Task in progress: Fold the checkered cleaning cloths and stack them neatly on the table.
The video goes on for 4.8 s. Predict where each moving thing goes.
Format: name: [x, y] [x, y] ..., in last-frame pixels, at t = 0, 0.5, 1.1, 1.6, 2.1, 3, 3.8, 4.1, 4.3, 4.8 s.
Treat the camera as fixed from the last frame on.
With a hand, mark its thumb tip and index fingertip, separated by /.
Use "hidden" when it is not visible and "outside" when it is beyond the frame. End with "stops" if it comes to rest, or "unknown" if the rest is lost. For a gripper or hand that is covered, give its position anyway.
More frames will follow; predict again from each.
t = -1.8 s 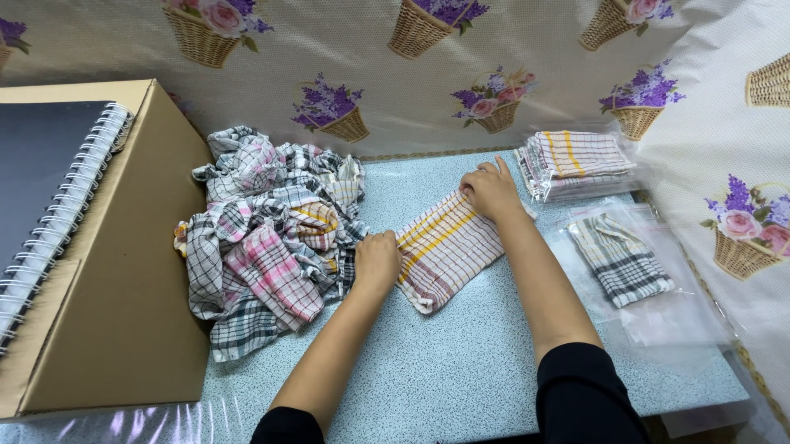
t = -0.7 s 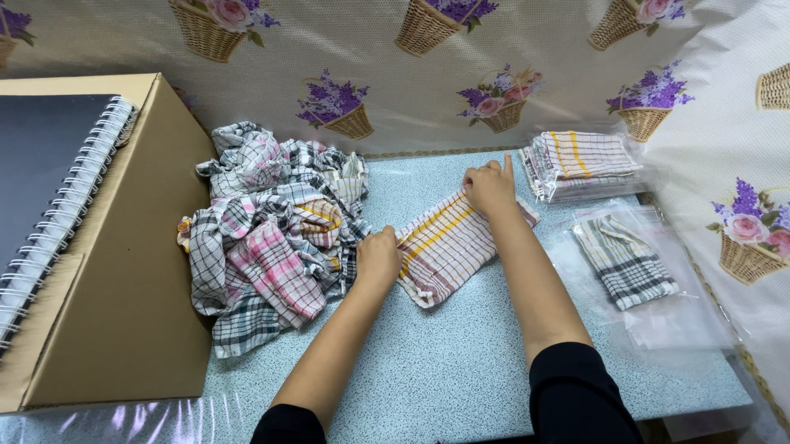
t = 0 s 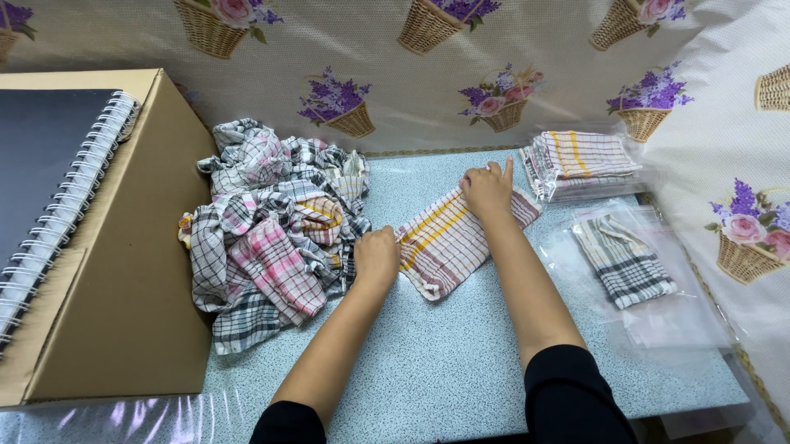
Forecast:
white checkered cloth with yellow and brown stripes: [458, 236] [464, 230] [464, 229] [463, 229] [463, 229] [471, 220] stops
left hand: [394, 251]/[389, 246] [393, 245]/[387, 244] [390, 244]/[387, 244] [388, 245]/[386, 245] [385, 243]/[385, 242] [398, 235]/[397, 232] [400, 230]/[399, 227] [416, 240]/[409, 229] stops
right hand: [463, 181]/[469, 181] [437, 207]/[429, 203] [446, 203]/[443, 203] [442, 199]/[444, 200] [442, 200]/[446, 192] [422, 216]/[421, 212] [426, 207]/[422, 214] [419, 210]/[422, 203] [415, 219]/[421, 203] [415, 218]/[417, 198]

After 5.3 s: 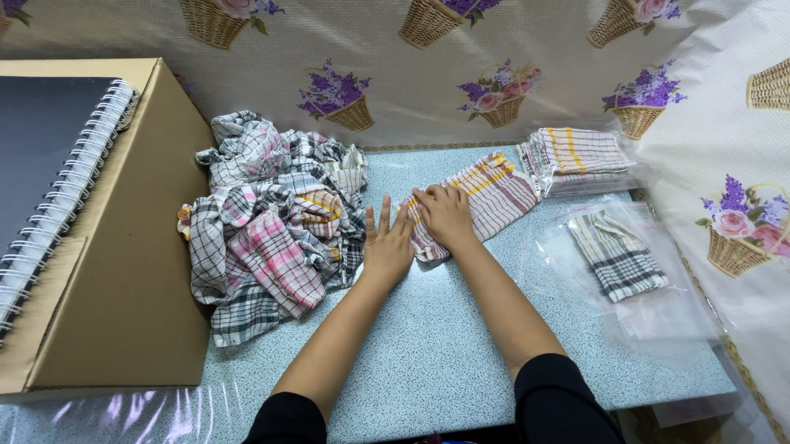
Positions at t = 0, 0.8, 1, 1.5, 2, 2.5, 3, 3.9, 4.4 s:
white checkered cloth with yellow and brown stripes: [468, 208] [466, 207] [467, 206] [466, 212] [464, 213] [463, 210] [455, 228] stops
left hand: [409, 241]/[411, 219] [409, 241]/[404, 204] [411, 242]/[403, 201] [397, 227]/[400, 201] [408, 230]/[401, 210] [404, 232]/[395, 209] [416, 232]/[426, 222] [446, 258]/[416, 221] [448, 266]/[413, 217]
right hand: [419, 206]/[413, 192] [421, 260]/[422, 249] [424, 259]/[420, 251] [418, 256]/[415, 254] [409, 263]/[408, 245] [407, 274]/[400, 207] [407, 294]/[408, 233] [450, 213]/[458, 188] [489, 186]/[488, 172]

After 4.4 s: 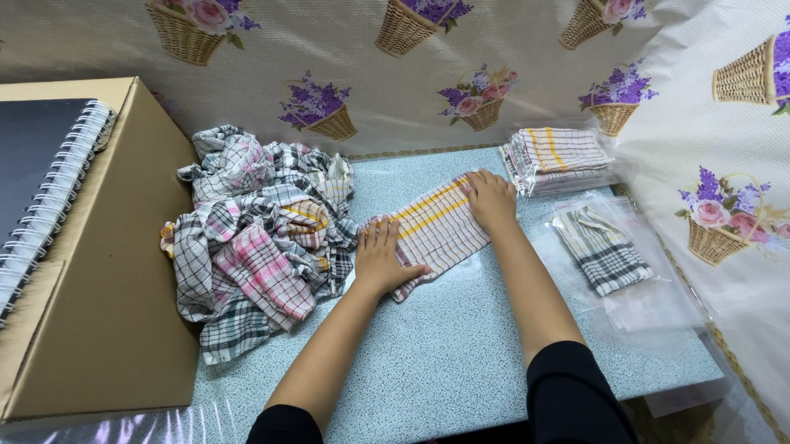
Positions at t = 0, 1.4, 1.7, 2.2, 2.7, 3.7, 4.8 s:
right hand: [470, 189]/[469, 175] [419, 231]/[430, 202] [414, 232]/[432, 198] [414, 208]/[426, 208] [438, 197]/[461, 179] [445, 185]/[466, 165] [408, 215]/[402, 202]

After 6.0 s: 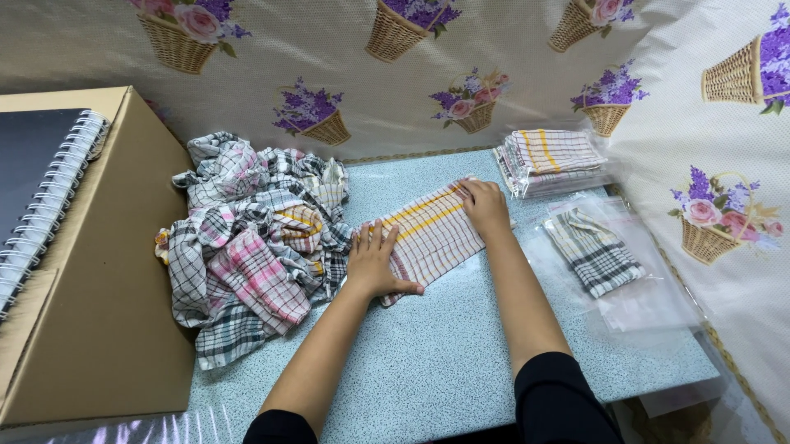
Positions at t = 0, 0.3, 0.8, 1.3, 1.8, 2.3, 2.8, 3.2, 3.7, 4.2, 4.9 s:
right hand: [469, 199]/[461, 184] [471, 200]/[464, 182] [438, 192]/[462, 184] [415, 200]/[462, 178] [422, 191]/[462, 173] [445, 181]/[465, 167] [451, 192]/[472, 175] [452, 198]/[475, 178] [447, 195]/[446, 189] [402, 241]/[398, 222] [411, 224]/[420, 203]

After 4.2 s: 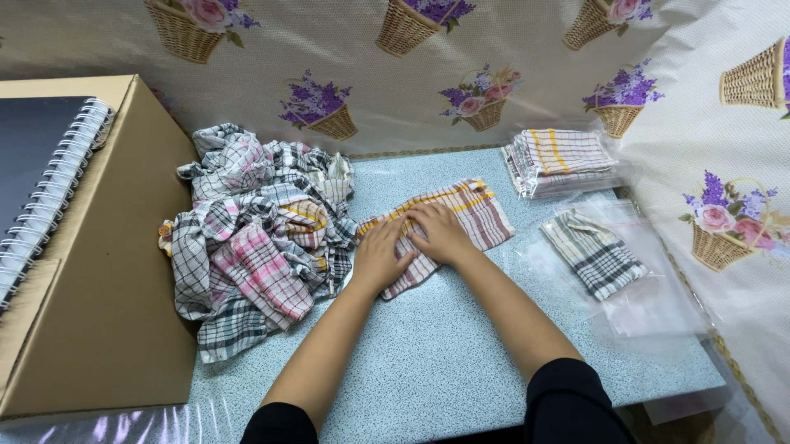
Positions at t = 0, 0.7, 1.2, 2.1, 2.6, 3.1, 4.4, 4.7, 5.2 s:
white checkered cloth with yellow and brown stripes: [433, 236] [438, 226] [438, 227] [441, 230] [453, 253] [475, 247] [455, 213] [452, 235] [447, 171]
left hand: [417, 256]/[406, 217] [422, 255]/[395, 210] [422, 255]/[400, 215] [416, 242]/[398, 220] [394, 239]/[392, 222] [401, 231]/[400, 228] [354, 210]/[358, 203] [348, 214]/[352, 207] [357, 202]/[365, 197]
right hand: [410, 237]/[406, 217] [419, 220]/[428, 199] [461, 189]/[474, 170] [477, 184]/[485, 180] [509, 209]/[508, 203] [563, 203]/[561, 197] [561, 184]/[553, 175] [557, 181]/[552, 171] [541, 173]/[538, 163]

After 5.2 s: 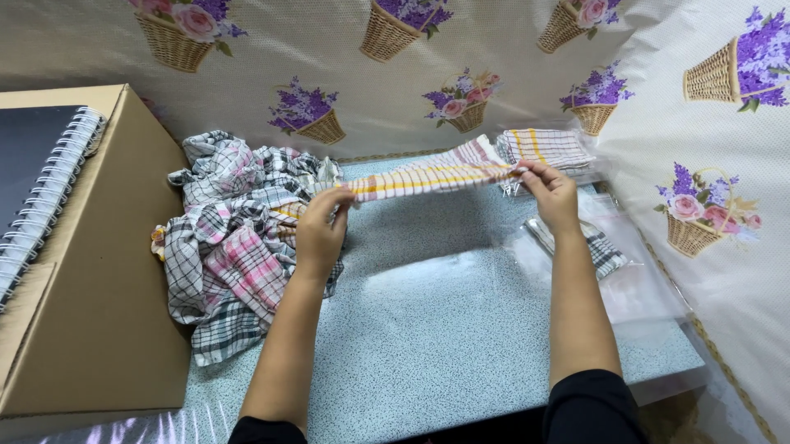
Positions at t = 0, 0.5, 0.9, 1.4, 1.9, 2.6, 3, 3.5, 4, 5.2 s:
white checkered cloth with yellow and brown stripes: [434, 174] [426, 213] [426, 215] [424, 218] [446, 253] [446, 253] [443, 252] [441, 251] [435, 248] [432, 245]
left hand: [348, 206]/[356, 201] [362, 250]/[369, 246] [363, 253]/[369, 248] [362, 255]/[367, 251] [393, 255]/[391, 236] [406, 258]/[397, 256] [376, 244]/[373, 215] [443, 285]/[424, 243] stops
right hand: [524, 173]/[522, 163] [518, 204]/[504, 207] [483, 221]/[499, 217] [494, 215]/[504, 204] [507, 217]/[515, 208] [430, 239]/[427, 220] [429, 239]/[426, 220] [437, 230]/[444, 209] [438, 203]/[452, 183] [432, 200]/[443, 176]

